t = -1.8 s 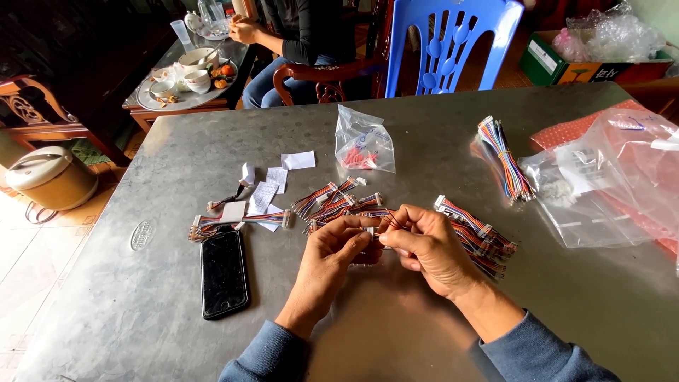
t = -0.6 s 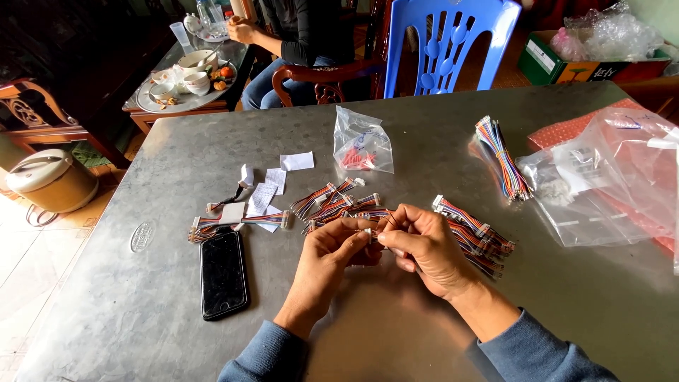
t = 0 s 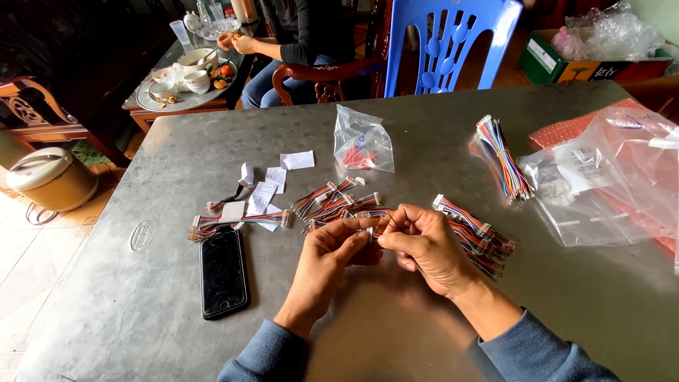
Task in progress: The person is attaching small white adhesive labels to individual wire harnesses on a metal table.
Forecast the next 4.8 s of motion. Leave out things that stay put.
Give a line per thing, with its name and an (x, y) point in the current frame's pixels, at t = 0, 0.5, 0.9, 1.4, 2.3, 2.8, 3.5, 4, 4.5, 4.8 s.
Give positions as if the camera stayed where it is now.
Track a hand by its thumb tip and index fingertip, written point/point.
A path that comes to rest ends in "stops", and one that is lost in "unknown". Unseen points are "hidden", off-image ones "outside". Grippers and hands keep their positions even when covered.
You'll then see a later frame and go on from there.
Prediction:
multicolored wire harness with white connectors: (385, 227) (383, 229) (383, 228) (380, 229) (382, 230) (377, 232) (377, 234) (377, 234) (373, 230) (444, 203)
left hand: (367, 232)/(380, 224) (365, 232)/(375, 227) (365, 233)/(375, 226) (364, 233)/(373, 229) (368, 233)/(376, 223) (366, 233)/(374, 223) (368, 233)/(377, 221) (369, 233)/(376, 222) (367, 236)/(375, 227) (320, 230)/(332, 217)
right hand: (379, 238)/(391, 241) (376, 238)/(385, 236) (376, 238)/(388, 237) (380, 230)/(387, 234) (379, 239)/(387, 238) (377, 233)/(381, 230) (379, 241)/(386, 243) (380, 239)/(387, 241) (375, 237)/(381, 241) (449, 200)/(454, 208)

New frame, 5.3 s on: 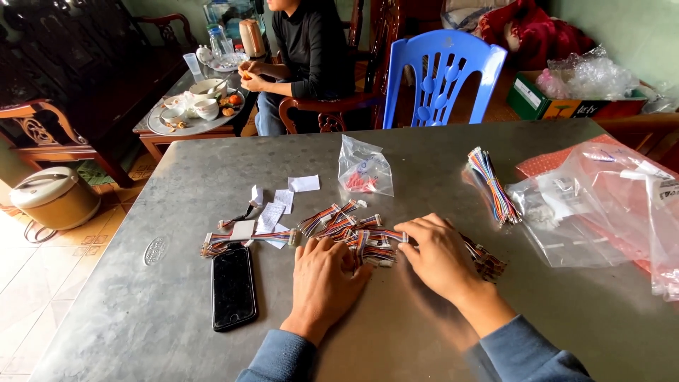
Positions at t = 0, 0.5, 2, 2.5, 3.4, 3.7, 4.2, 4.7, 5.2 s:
multicolored wire harness with white connectors: (385, 235) (389, 225) (403, 225) (401, 233) (389, 239) stops
left hand: (368, 266)/(347, 272) (347, 247)/(338, 261) (373, 268)/(374, 265) (368, 246)/(367, 243) (364, 245)/(372, 233) (366, 245)/(372, 241) (369, 243)/(373, 247) (370, 253)/(378, 236) (372, 253)/(380, 238)
right hand: (403, 246)/(396, 231) (407, 232)/(403, 238) (397, 235)/(394, 235) (390, 239)/(391, 247) (382, 247)/(379, 252) (380, 251)/(375, 250) (380, 253)/(384, 255) (387, 253)/(394, 253) (385, 255)/(391, 255)

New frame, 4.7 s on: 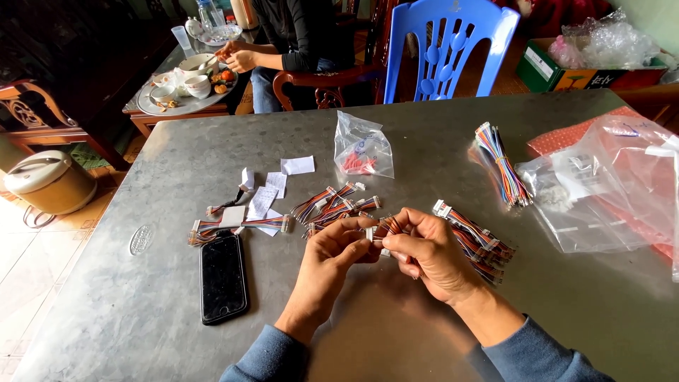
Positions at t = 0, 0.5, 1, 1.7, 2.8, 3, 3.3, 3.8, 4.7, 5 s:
left hand: (367, 241)/(375, 223) (368, 242)/(377, 225) (372, 234)/(371, 243) (370, 243)/(378, 225) (372, 236)/(372, 242) (372, 235)/(373, 243) (371, 245)/(376, 227) (371, 244)/(377, 226) (368, 243)/(374, 229) (372, 235)/(372, 242)

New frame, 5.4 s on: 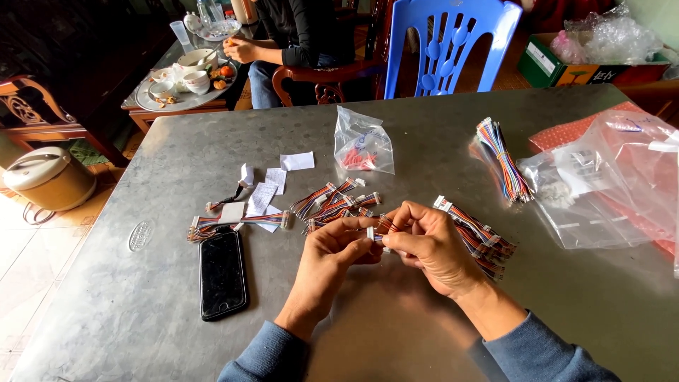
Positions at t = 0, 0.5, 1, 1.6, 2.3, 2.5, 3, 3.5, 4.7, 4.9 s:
left hand: (369, 240)/(378, 225) (369, 240)/(378, 222) (372, 231)/(374, 240) (370, 239)/(380, 223) (372, 232)/(375, 239) (369, 236)/(381, 228) (369, 235)/(382, 225) (369, 235)/(376, 234) stops
right hand: (385, 238)/(401, 239) (382, 242)/(398, 243) (379, 242)/(389, 240) (383, 240)/(400, 242) (378, 242)/(389, 243) (385, 239)/(400, 241) (384, 240)/(400, 242) (379, 239)/(390, 239) (380, 237)/(392, 238) (381, 235)/(389, 232)

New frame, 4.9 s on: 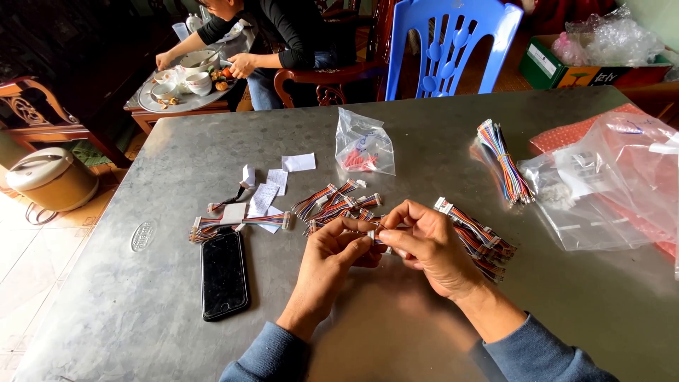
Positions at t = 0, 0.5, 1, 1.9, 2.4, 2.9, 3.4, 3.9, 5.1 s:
multicolored wire harness with white connectors: hidden hidden hidden hidden (373, 239) (383, 219) (388, 221) (408, 211) (393, 223)
left hand: (369, 238)/(374, 233) (371, 238)/(374, 233) (370, 237)/(377, 232) (353, 244)/(339, 239) (364, 237)/(351, 238) (375, 236)/(368, 242) (386, 249)/(381, 244) (382, 259)/(378, 260) (369, 232)/(372, 225)
right hand: (382, 235)/(390, 232) (387, 239)/(396, 243) (382, 238)/(392, 241) (394, 244)/(392, 244) (383, 227)/(371, 210) (381, 228)/(380, 231) (385, 217)/(382, 223) (402, 215)/(407, 222) (377, 237)/(382, 229)

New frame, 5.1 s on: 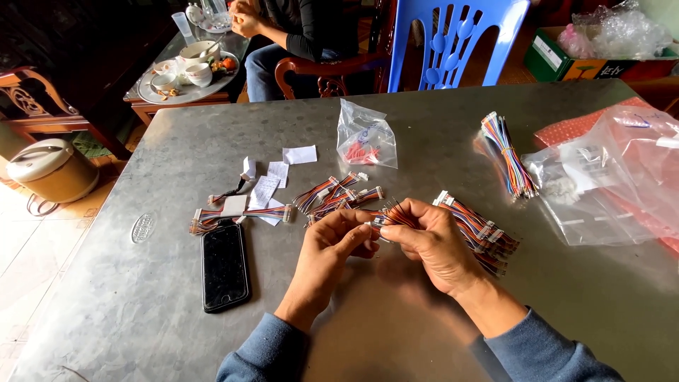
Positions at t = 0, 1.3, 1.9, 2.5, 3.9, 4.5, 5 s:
right hand: (378, 231)/(383, 224) (370, 235)/(377, 230) (374, 233)/(377, 232) (381, 227)/(385, 227) (383, 234)/(390, 231) (385, 239)/(393, 236) (383, 240)/(391, 238)

